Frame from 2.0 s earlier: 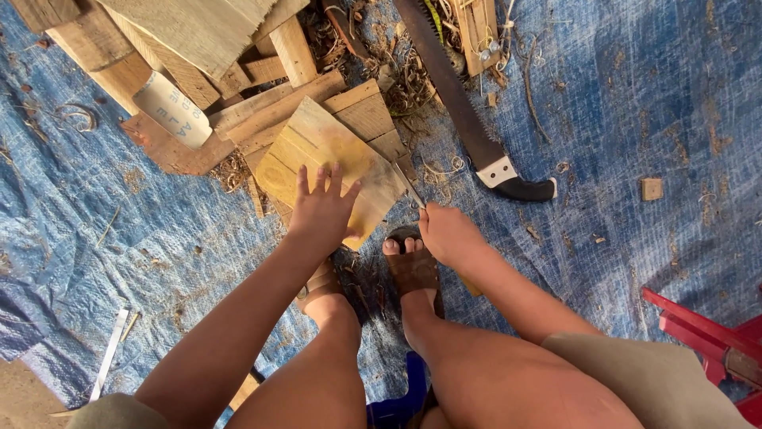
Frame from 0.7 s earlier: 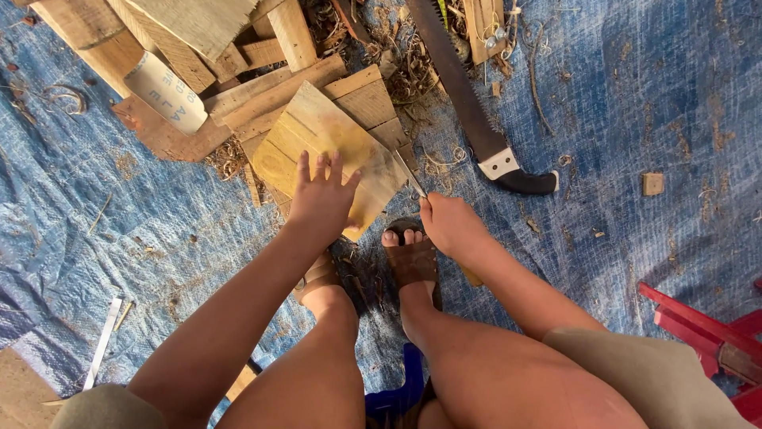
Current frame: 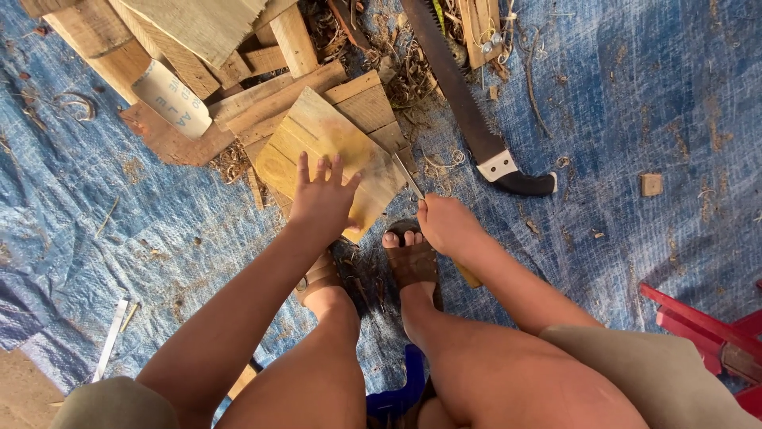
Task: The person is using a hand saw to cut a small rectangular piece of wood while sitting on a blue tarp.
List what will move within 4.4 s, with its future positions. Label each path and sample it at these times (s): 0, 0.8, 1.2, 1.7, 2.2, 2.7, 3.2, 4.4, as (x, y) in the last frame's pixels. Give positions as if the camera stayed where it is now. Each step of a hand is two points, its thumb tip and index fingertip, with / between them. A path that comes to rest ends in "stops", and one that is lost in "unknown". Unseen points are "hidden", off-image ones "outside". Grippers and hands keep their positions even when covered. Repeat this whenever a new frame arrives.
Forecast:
wooden-handled blade tool: (435, 219) (441, 236) (442, 244) (442, 247) (441, 251) (457, 203) (463, 201) (444, 205)
left hand: (354, 230)/(356, 177) (356, 227)/(356, 174) (356, 226)/(357, 173) (357, 225)/(357, 172) (360, 221)/(356, 170) (362, 219)/(354, 169) (367, 206)/(366, 152) (368, 209)/(364, 152)
right hand: (424, 202)/(430, 214) (427, 220)/(437, 232) (430, 228)/(436, 240) (428, 232)/(438, 247) (427, 237)/(432, 257) (444, 209)/(440, 167) (446, 202)/(445, 179) (437, 202)/(424, 168)

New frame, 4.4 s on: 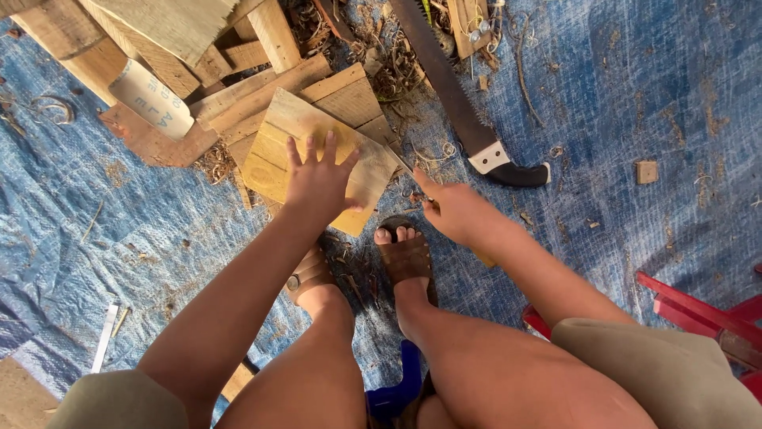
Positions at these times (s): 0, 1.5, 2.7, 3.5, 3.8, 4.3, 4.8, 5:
thin yellowish wooden board: (318, 160) (319, 159) (311, 159) (296, 154) (299, 154) (297, 163) (300, 190) (301, 191)
wooden-handled blade tool: (437, 205) (437, 221) (453, 221) (419, 214) (421, 216) (423, 211) (431, 218) (438, 218)
left hand: (360, 210)/(354, 152) (360, 208)/(356, 153) (355, 195)/(343, 146) (321, 194)/(304, 179) (336, 235)/(347, 158) (338, 194)/(354, 162) (344, 211)/(354, 183) (345, 213)/(356, 187)
right hand: (429, 202)/(416, 168) (428, 219)/(419, 186) (443, 223)/(439, 187) (416, 213)/(406, 183) (410, 214)/(403, 182) (411, 210)/(403, 182) (416, 210)/(409, 187) (424, 214)/(412, 189)

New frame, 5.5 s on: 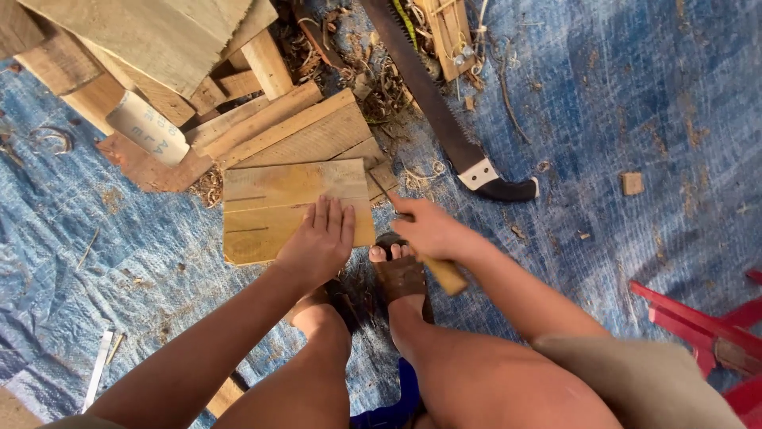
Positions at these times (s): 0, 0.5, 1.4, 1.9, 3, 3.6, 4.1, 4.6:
thin yellowish wooden board: (298, 211) (293, 209) (285, 214) (284, 203) (294, 173) stops
wooden-handled blade tool: (414, 231) (411, 232) (417, 247) (410, 257) (399, 225) (390, 212) (395, 206) (401, 203)
left hand: (341, 228)/(350, 204) (335, 222)/(344, 199) (333, 227)/(334, 205) (328, 208)/(327, 183) (329, 168)/(303, 168) (334, 166)/(306, 171) (336, 165)/(307, 171) (333, 160)/(305, 166)
right hand: (398, 222)/(394, 197) (398, 222)/(393, 201) (405, 239)/(392, 216) (395, 241)/(379, 220) (391, 204)/(380, 188) (378, 193)/(373, 181) (381, 184)/(371, 186) (385, 185)/(373, 181)

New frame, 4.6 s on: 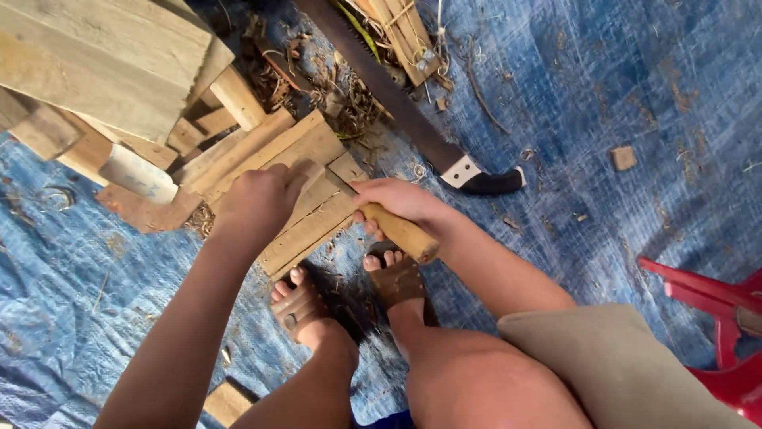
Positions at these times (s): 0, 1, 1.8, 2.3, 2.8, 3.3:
wooden-handled blade tool: (376, 213) (380, 217) (358, 229) (358, 235) (354, 229) (351, 227)
right hand: (356, 198)/(349, 195) (361, 200)/(360, 190) (342, 213)/(336, 205) (337, 217)/(342, 199) (337, 209)/(328, 205) (334, 208)/(325, 204)

